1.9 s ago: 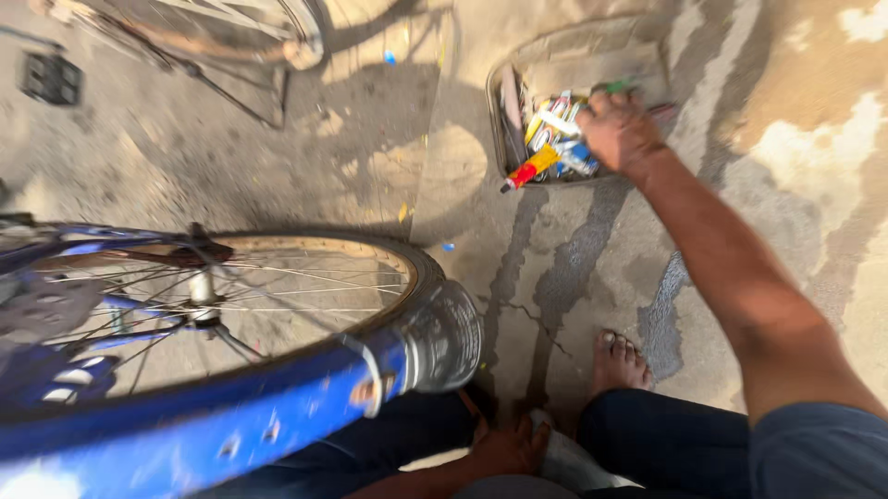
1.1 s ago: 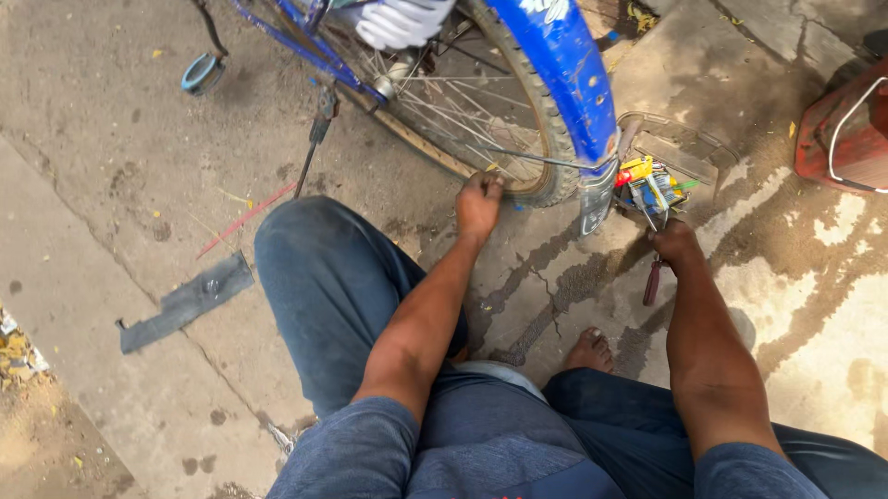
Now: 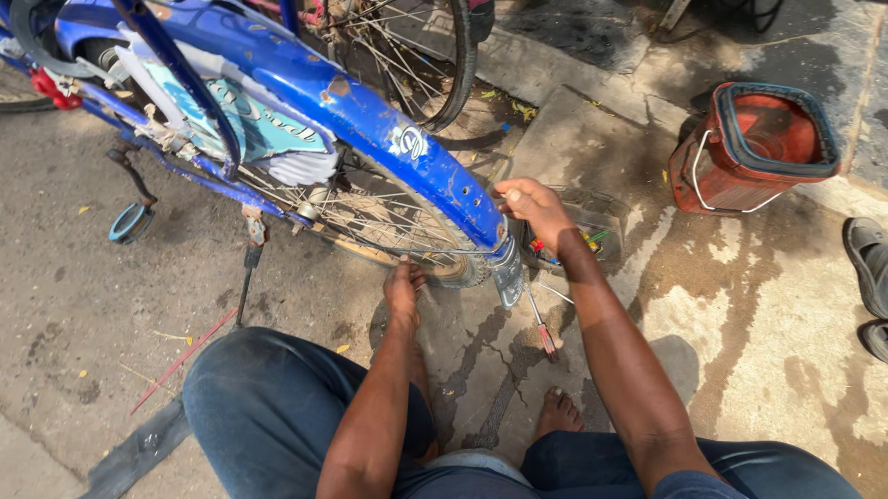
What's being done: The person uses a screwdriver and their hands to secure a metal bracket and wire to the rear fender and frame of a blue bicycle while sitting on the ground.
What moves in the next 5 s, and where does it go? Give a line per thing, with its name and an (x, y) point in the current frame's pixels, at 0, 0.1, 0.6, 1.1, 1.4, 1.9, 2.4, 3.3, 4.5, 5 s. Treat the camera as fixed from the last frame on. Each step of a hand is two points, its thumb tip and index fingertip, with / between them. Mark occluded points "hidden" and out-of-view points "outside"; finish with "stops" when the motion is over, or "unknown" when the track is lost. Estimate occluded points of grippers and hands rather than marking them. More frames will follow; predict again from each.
blue bicycle: (257, 125) (257, 125) (248, 125) (240, 99) (259, 42) (279, 77) (267, 88) (248, 102) (267, 120) (292, 125)
left hand: (404, 257)/(416, 266) (393, 252)/(401, 258) (405, 244)/(414, 245) (404, 240)/(430, 253) (401, 235)/(436, 240) (392, 255)/(403, 251) (392, 250)/(413, 247) (398, 253)/(417, 256) (397, 253)/(414, 254) (405, 254)/(416, 254)
right hand: (509, 191)/(498, 188) (493, 198)/(470, 184) (476, 221)/(457, 191) (480, 232)/(456, 200) (479, 231)/(454, 206) (474, 234)/(457, 211) (462, 247)/(455, 201) (489, 224)/(475, 181) (665, 115)/(726, 70) (652, 96)/(704, 52)

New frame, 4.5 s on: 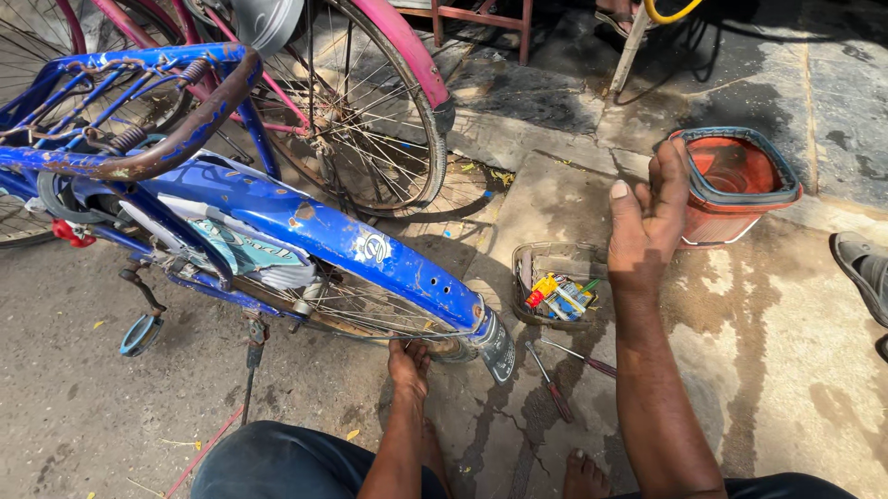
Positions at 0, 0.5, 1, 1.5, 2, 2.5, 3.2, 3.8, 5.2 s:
blue bicycle: (243, 249) (275, 238) (467, 302) (339, 250) (420, 292) (358, 264) (366, 278) (271, 235) (252, 250)
left hand: (394, 337)/(412, 334) (403, 336)/(414, 335) (438, 347)/(433, 340) (428, 334)/(430, 330) (408, 340)/(429, 344) (426, 333)/(424, 323) (391, 326)/(435, 304) (415, 340)/(418, 335) (446, 351)/(452, 346)
right hand: (621, 191)/(667, 145) (604, 176)/(642, 133) unknown

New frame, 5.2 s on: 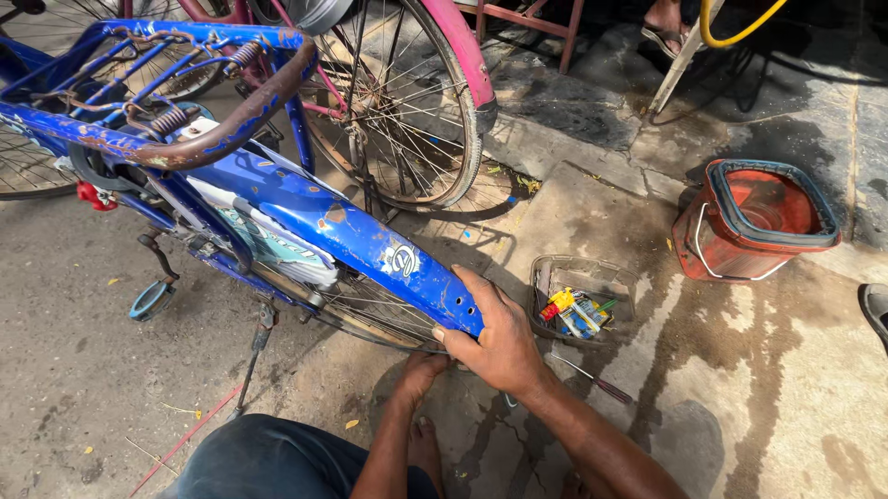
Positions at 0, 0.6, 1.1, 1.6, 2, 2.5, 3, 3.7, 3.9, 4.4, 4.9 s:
blue bicycle: (271, 236) (269, 237) (267, 235) (269, 229) (314, 226) (270, 215) (272, 209) (262, 207) stops
left hand: (449, 357)/(456, 353) (448, 344)/(453, 336) (453, 347)/(456, 342) (445, 336)/(451, 341) (473, 346)/(479, 352) (455, 336)/(459, 335) (456, 339)/(462, 336) (461, 331)/(463, 337) (461, 330)/(465, 331) stops
right hand: (439, 331)/(460, 265) (435, 329)/(457, 264) (436, 330)/(456, 264) (441, 328)/(456, 262) (568, 298)/(614, 251) (721, 340)/(719, 326) (434, 344)/(449, 271) (423, 338)/(447, 273) (417, 339)/(439, 275) (422, 333)/(451, 276) (435, 335)/(461, 284)

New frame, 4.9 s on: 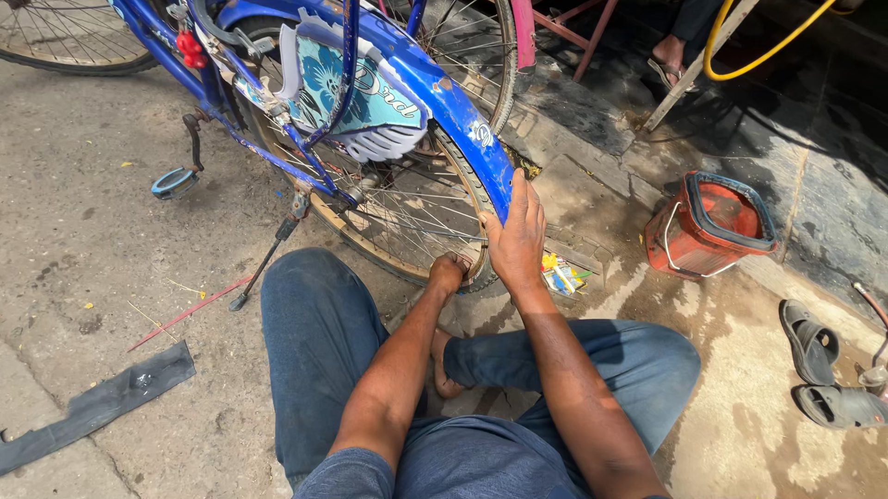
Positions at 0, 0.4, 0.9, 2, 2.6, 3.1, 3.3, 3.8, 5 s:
blue bicycle: (354, 94) (354, 88) (355, 90) (364, 102) (362, 109) (353, 118) stops
right hand: (486, 216)/(524, 171) (484, 214)/(526, 170) (483, 217)/(527, 175) (495, 219)/(537, 182) (494, 225)/(531, 190) (490, 227)/(529, 192) stops

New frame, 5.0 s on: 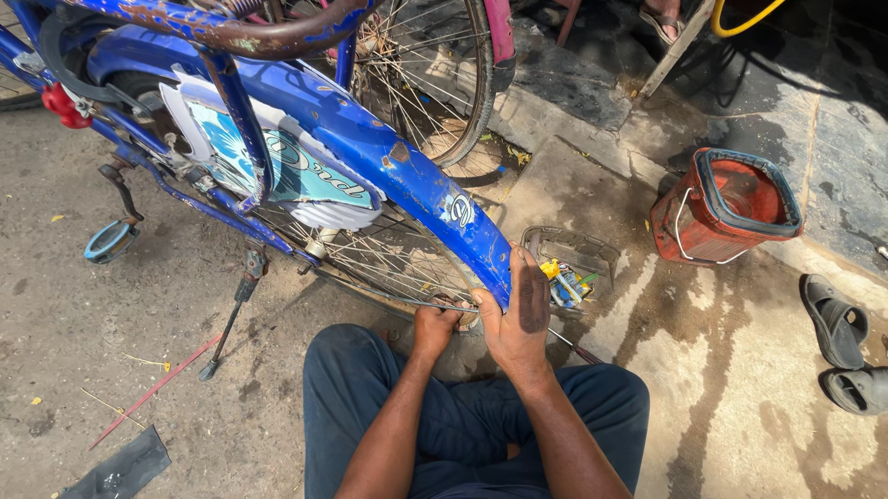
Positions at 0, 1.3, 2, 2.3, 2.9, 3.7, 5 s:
blue bicycle: (291, 164) (285, 170) (285, 179) (287, 180) (285, 178) (420, 260) (326, 177)

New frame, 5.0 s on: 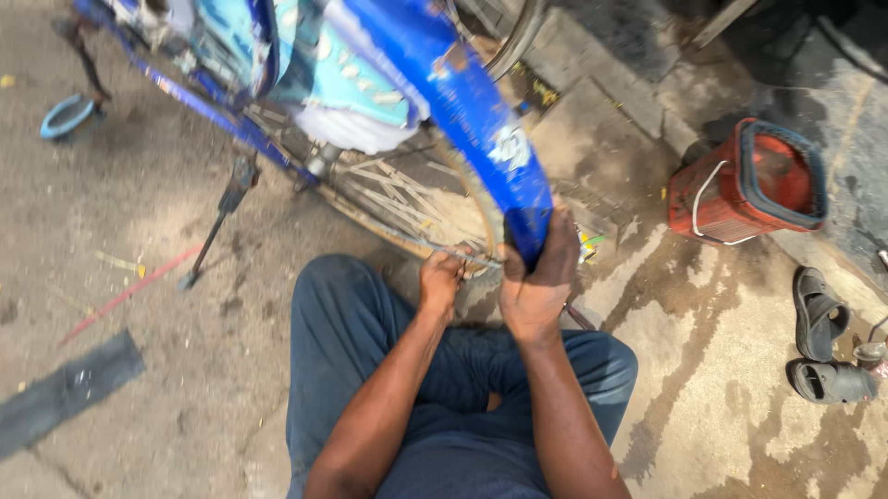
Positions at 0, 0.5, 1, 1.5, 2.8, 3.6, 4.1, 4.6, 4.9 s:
blue bicycle: (340, 83) (292, 65) (301, 66) (301, 69) (344, 22) (338, 22) (343, 13) (340, 13) (332, 12)
left hand: (461, 259)/(469, 253) (457, 251)/(463, 247) (457, 254)/(463, 250) (460, 253)/(468, 249) (474, 241)/(475, 236) (490, 239)/(492, 233) (489, 235)/(493, 233) stops

